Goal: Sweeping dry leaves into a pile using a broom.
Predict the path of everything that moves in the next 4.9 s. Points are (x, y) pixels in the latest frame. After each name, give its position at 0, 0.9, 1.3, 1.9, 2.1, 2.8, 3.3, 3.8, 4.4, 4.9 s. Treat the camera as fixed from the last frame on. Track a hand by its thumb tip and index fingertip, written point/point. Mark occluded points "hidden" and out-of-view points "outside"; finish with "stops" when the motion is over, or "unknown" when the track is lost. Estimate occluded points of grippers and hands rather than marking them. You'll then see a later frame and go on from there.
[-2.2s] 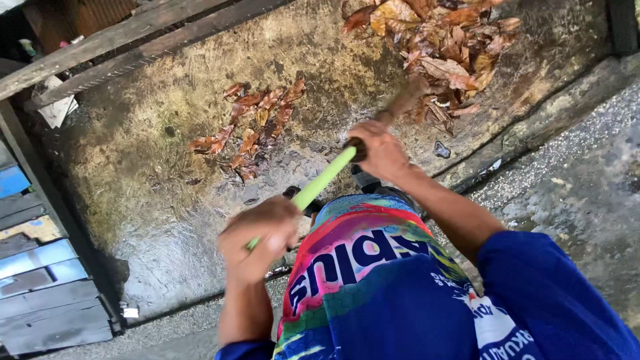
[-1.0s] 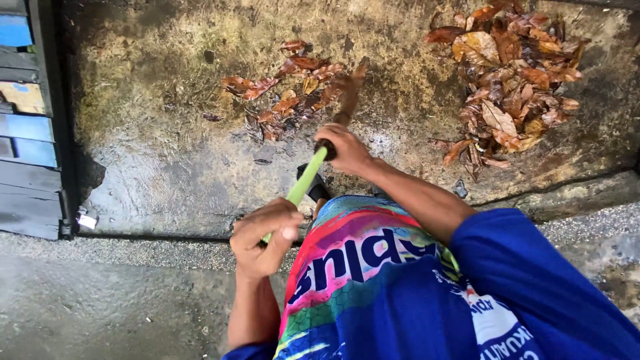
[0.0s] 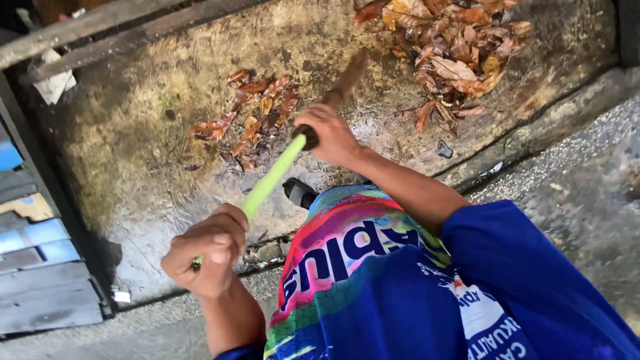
stick broom with green handle: (300, 140) (325, 147) (263, 183) (232, 188) (217, 200) (241, 167) (280, 147) (268, 158) (300, 132) (317, 133)
small cluster of brown leaves: (252, 118) (252, 118) (252, 118) (210, 144) (192, 147) (217, 128) (232, 124) (232, 123) (248, 122) (248, 122)
left hand: (220, 252)/(223, 240) (311, 222)/(315, 207) (235, 302)/(244, 289) (212, 260)/(214, 251) (203, 318)/(211, 315) (220, 290)/(223, 280) (247, 228)/(252, 221) (247, 228)/(252, 221) (267, 191)/(271, 182) (250, 233)/(257, 225)
right hand: (303, 134)/(297, 125) (329, 141)/(326, 127) (282, 173)/(271, 160) (254, 177)/(243, 171) (246, 188)/(230, 176) (255, 159)/(249, 149) (291, 146)/(285, 133) (278, 157)/(272, 148) (302, 127)/(298, 121) (323, 130)/(315, 116)

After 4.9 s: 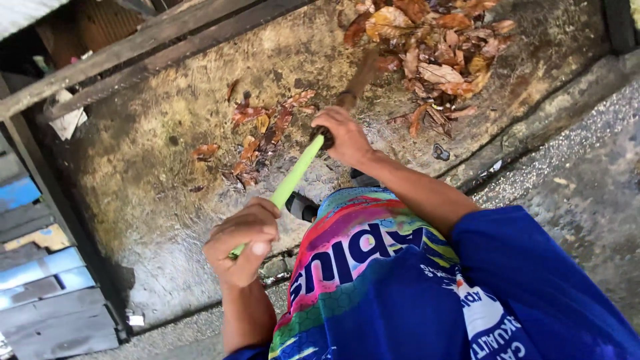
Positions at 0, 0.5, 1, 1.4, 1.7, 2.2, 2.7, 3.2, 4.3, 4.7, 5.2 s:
stick broom with green handle: (319, 140) (326, 151) (265, 190) (222, 220) (232, 200) (237, 192) (302, 159) (337, 157) (317, 125) (302, 147) (185, 235)
small cluster of brown leaves: (260, 132) (260, 132) (260, 132) (232, 150) (242, 144) (249, 134) stops
left hand: (262, 243)/(268, 234) (259, 243)/(265, 245) (250, 254)/(251, 248) (208, 348)/(210, 342) (226, 273)/(227, 263) (222, 301)/(224, 291) (261, 249)/(268, 238) (299, 222)/(305, 216) (276, 209)/(286, 204) (268, 215)/(273, 209) (196, 337)/(193, 334)
right hand: (325, 137)/(316, 124) (334, 149)/(326, 133) (272, 187)/(266, 177) (248, 206)/(236, 194) (249, 195)/(239, 187) (262, 181)/(249, 171) (312, 148)/(309, 143) (338, 158)/(337, 149) (315, 125)/(310, 113) (314, 141)/(307, 129) (216, 219)/(198, 209)

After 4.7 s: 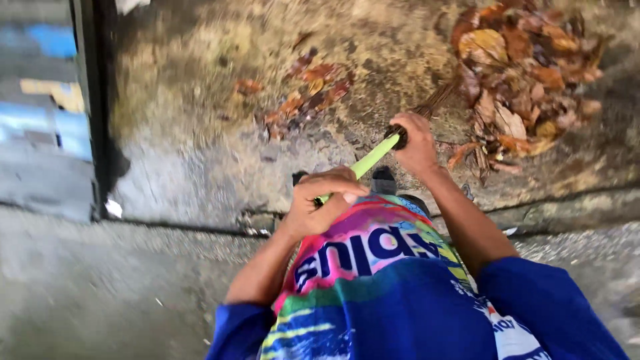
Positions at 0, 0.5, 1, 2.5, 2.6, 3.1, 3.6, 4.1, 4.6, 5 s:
stick broom with green handle: (393, 139) (251, 167) (269, 162) (275, 126) (284, 121) (338, 139) (368, 128) (369, 133) (281, 128) (324, 135)
small cluster of brown leaves: (305, 95) (305, 95) (268, 114) (302, 96) (317, 97) (323, 98) (323, 93) (323, 93) (283, 97) (298, 98)
left hand: (352, 190)/(360, 187) (251, 271)/(254, 268) (245, 272)/(252, 267) (203, 221)/(209, 213) (231, 207)/(237, 200) (265, 221)/(273, 213) (308, 155)/(316, 149) (318, 167)/(321, 158) (226, 217)/(230, 209) (267, 177)/(273, 169)
right hand: (391, 138)/(392, 123) (267, 164)/(258, 146) (287, 157)/(279, 140) (274, 130)/(277, 113) (284, 124)/(285, 110) (328, 138)/(333, 128) (365, 125)/(362, 120) (364, 135)/(365, 123) (281, 132)/(279, 120) (323, 140)/(323, 127)

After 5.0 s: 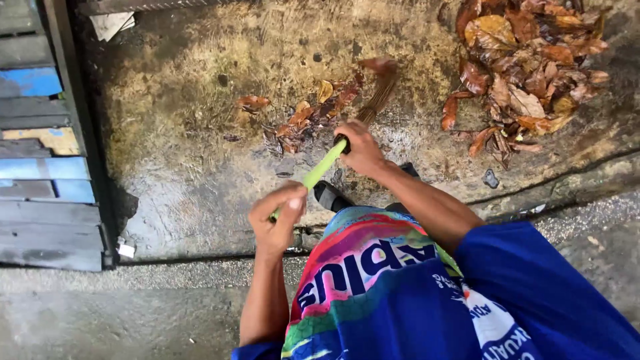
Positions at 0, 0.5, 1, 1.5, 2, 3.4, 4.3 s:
stick broom with green handle: (341, 145) (402, 128) (389, 136) (341, 151) (316, 159) (400, 148) (410, 139)
small cluster of brown leaves: (310, 112) (363, 107) (363, 107) (363, 107) (300, 115) (374, 115) (319, 110)
left hand: (295, 197)/(299, 189) (372, 165)/(376, 157) (364, 216)/(372, 210) (312, 213)/(319, 204) (287, 203)/(293, 195) (372, 196)/(378, 189) (388, 212)/(396, 208)
right hand: (337, 147)/(335, 135) (387, 125)/(388, 118) (372, 139)/(373, 123) (335, 152)/(335, 141) (314, 163)/(313, 150) (383, 147)/(387, 136) (380, 139)/(387, 123)

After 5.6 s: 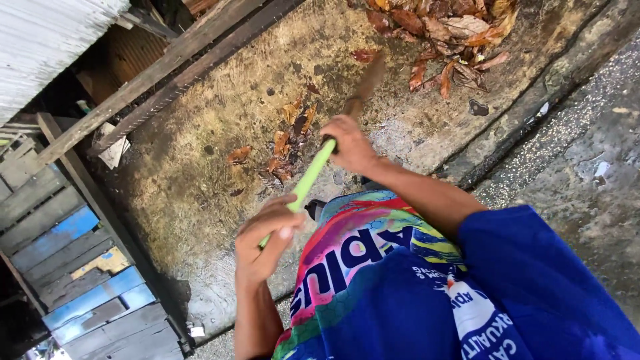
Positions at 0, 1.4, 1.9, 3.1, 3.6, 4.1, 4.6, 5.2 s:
stick broom with green handle: (329, 145) (301, 150) (240, 197) (277, 173) (252, 202) (214, 233) (210, 230) (246, 204)
small cluster of brown leaves: (290, 138) (290, 138) (290, 138) (290, 138) (252, 143) (230, 147) (222, 151) (258, 129)
left hand: (291, 224)/(300, 215) (274, 225)/(274, 217) (208, 291)/(211, 284) (256, 236)/(259, 228) (233, 259)/(233, 251) (198, 317)/(202, 307) (178, 320)/(184, 313) (213, 270)/(221, 263)
right hand: (325, 145)/(325, 134) (315, 148)/(306, 131) (263, 190)/(252, 179) (298, 170)/(290, 160) (272, 205)/(263, 195) (240, 229)/(228, 219) (236, 225)/(229, 214) (270, 197)/(262, 190)

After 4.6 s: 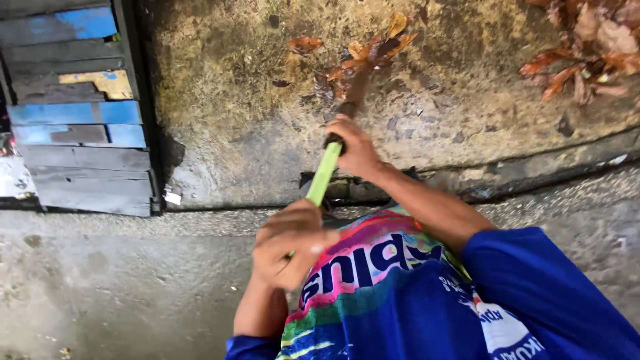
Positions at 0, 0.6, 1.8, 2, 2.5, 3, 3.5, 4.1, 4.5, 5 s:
stick broom with green handle: (334, 147) (367, 135) (246, 125) (245, 118) (223, 145) (242, 159) (304, 150) (341, 137) (308, 148) (336, 135)
small cluster of brown leaves: (365, 60) (401, 55) (339, 58) (345, 57) (403, 63) stops
left hand: (323, 240)/(332, 235) (341, 195)/(352, 192) (193, 176)/(200, 169) (171, 184)/(182, 178) (157, 212)/(166, 208) (171, 283)/(187, 275) (272, 230)/(283, 227) (326, 202)/(336, 199) (310, 248)/(325, 245) (312, 237)/(327, 236)
right hand: (326, 148)/(328, 134) (365, 136)/(364, 124) (253, 124)/(253, 117) (260, 115)/(259, 103) (228, 146)/(230, 137) (247, 151)/(250, 137) (305, 144)/(305, 132) (330, 133)/(337, 120) (298, 144)/(300, 129) (318, 125)/(326, 115)

